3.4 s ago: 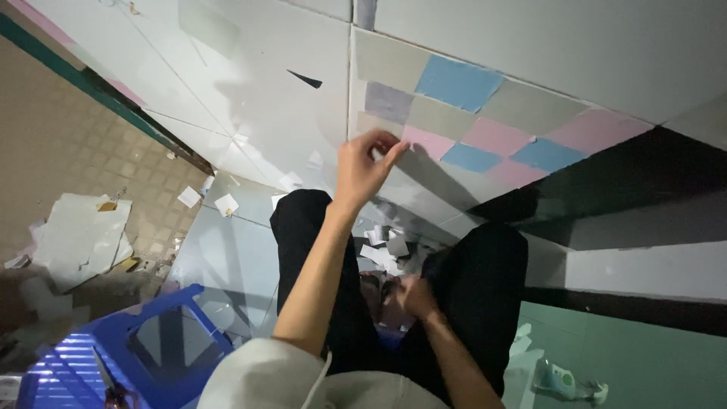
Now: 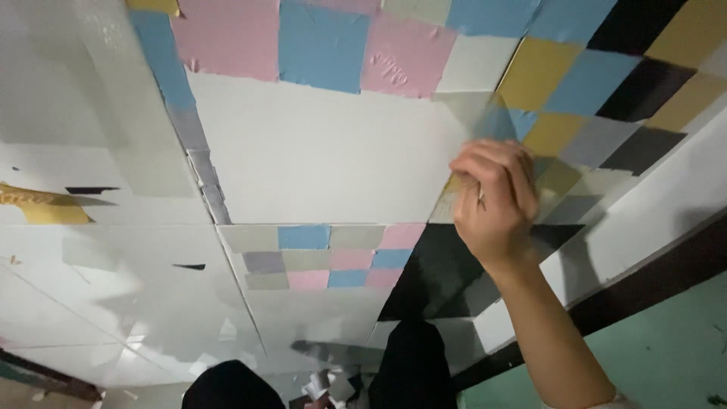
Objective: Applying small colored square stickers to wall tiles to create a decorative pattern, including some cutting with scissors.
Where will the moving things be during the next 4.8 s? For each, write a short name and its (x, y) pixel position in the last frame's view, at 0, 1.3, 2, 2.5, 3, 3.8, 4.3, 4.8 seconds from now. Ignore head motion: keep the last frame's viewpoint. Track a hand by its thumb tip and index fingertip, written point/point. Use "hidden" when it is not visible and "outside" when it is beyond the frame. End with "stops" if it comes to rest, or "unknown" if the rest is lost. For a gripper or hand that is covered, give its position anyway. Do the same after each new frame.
pale gray square sticker: (468, 123) (390, 315) (392, 283) (391, 277) stops
right hand: (465, 150)/(451, 166) (400, 315)/(402, 308) (404, 280)/(406, 279) (405, 275)/(408, 273) (399, 269)/(404, 270) stops

